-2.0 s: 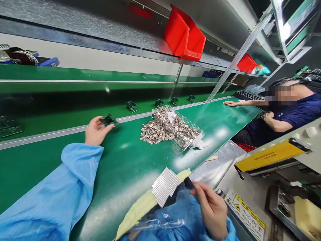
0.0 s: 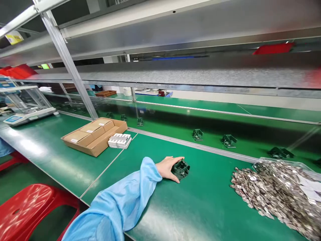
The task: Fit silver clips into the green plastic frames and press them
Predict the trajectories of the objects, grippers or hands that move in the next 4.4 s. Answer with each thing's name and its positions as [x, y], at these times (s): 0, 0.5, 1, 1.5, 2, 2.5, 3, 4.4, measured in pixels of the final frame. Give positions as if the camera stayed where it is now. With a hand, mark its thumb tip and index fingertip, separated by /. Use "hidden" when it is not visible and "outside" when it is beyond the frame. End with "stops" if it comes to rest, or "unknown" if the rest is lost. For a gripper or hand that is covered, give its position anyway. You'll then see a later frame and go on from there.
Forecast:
green plastic frame: [181, 169] outside outside outside outside outside outside outside
left hand: [180, 187]/[183, 157] outside/[228, 223] outside outside outside outside outside outside

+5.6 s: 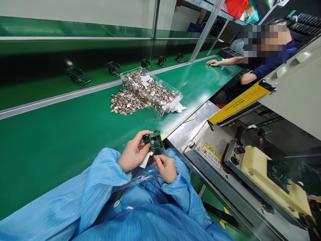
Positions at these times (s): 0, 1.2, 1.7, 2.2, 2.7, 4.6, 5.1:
green plastic frame: [153, 142] [149, 146] [150, 149] [210, 164] outside [299, 178] [299, 178]
green plastic frame: [279, 174] [279, 174] [279, 174] [279, 174] [279, 174] [185, 163] [198, 158]
left hand: [152, 146]/[152, 134] [146, 148]/[148, 138] [147, 149]/[150, 139] [150, 159]/[156, 145] [177, 157]/[183, 146] [194, 168]/[195, 152] [203, 178]/[200, 153]
right hand: [155, 156]/[153, 164] [151, 147]/[148, 147] [151, 158]/[159, 134] [213, 171]/[216, 153] outside unknown

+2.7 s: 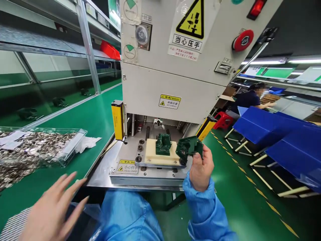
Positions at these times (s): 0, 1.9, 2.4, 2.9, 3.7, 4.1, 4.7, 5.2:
green plastic frame: [189, 149] [159, 143] [159, 143] hidden hidden hidden hidden hidden
green plastic frame: [163, 144] [114, 191] [115, 178] hidden outside stops
left hand: [86, 200]/[88, 183] [112, 192]/[114, 173] [112, 198]/[109, 174] unknown

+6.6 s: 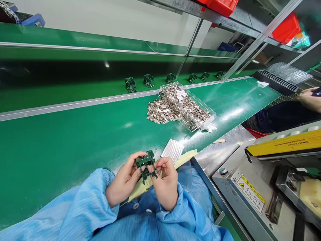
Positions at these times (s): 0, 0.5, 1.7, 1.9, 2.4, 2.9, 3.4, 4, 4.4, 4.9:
green plastic frame: [146, 166] [146, 168] [150, 169] [148, 169] [150, 167] [141, 162] [128, 161] stops
left hand: [143, 166]/[146, 155] [142, 166]/[146, 156] [145, 168]/[149, 159] [145, 166]/[147, 158] [143, 166]/[146, 157] [133, 165]/[137, 151] [123, 164]/[119, 164] [126, 167]/[123, 176] stops
right hand: [150, 166]/[157, 167] [151, 169]/[157, 171] [151, 169]/[161, 173] [151, 171]/[157, 174] [148, 169]/[159, 169] [143, 169]/[145, 167] [139, 168]/[137, 164] [140, 169]/[138, 165] [140, 168]/[134, 166] [141, 167]/[133, 170]

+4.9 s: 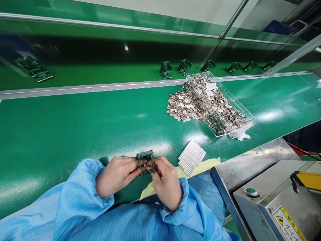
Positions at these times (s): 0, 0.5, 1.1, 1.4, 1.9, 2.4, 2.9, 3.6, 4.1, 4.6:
small silver clip: [146, 165] [146, 165] hidden hidden hidden hidden hidden hidden hidden [163, 184]
left hand: [143, 165]/[136, 172] [141, 165]/[134, 174] [142, 166]/[135, 174] [142, 168]/[134, 174] [141, 170]/[134, 175] [139, 169]/[132, 175] [142, 174]/[133, 176] [141, 172]/[131, 177] [138, 173]/[133, 176] [135, 185]/[129, 188]
right hand: [156, 168]/[148, 170] [154, 169]/[146, 170] [153, 171]/[148, 173] [152, 174]/[150, 175] [152, 171]/[149, 174] [151, 173]/[149, 175] [152, 175]/[150, 175] [153, 172]/[148, 174] [153, 173]/[149, 177] [166, 181]/[164, 189]

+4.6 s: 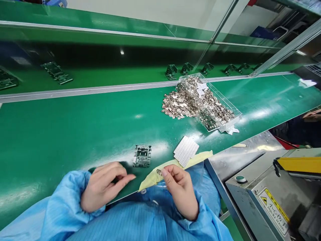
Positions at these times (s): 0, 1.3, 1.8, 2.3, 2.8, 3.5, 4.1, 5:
green plastic frame: [142, 156] [142, 156] [142, 156] [148, 160] [151, 165] [151, 165] [175, 178] [201, 157]
small silver clip: [160, 173] [144, 192] [154, 182] [156, 166] hidden hidden hidden hidden
left hand: [134, 175]/[128, 178] [142, 187]/[151, 183] [133, 175]/[128, 138] [149, 168]/[148, 151] [146, 171]/[150, 155] [149, 165]/[151, 156] [168, 175]/[173, 165] [201, 157]/[198, 148]
right hand: [161, 169]/[161, 178] [151, 194]/[145, 196] [160, 184]/[156, 186] [157, 167]/[156, 169] [155, 163]/[154, 167] [153, 164]/[157, 166] [183, 177]/[181, 179] [197, 169]/[187, 175]

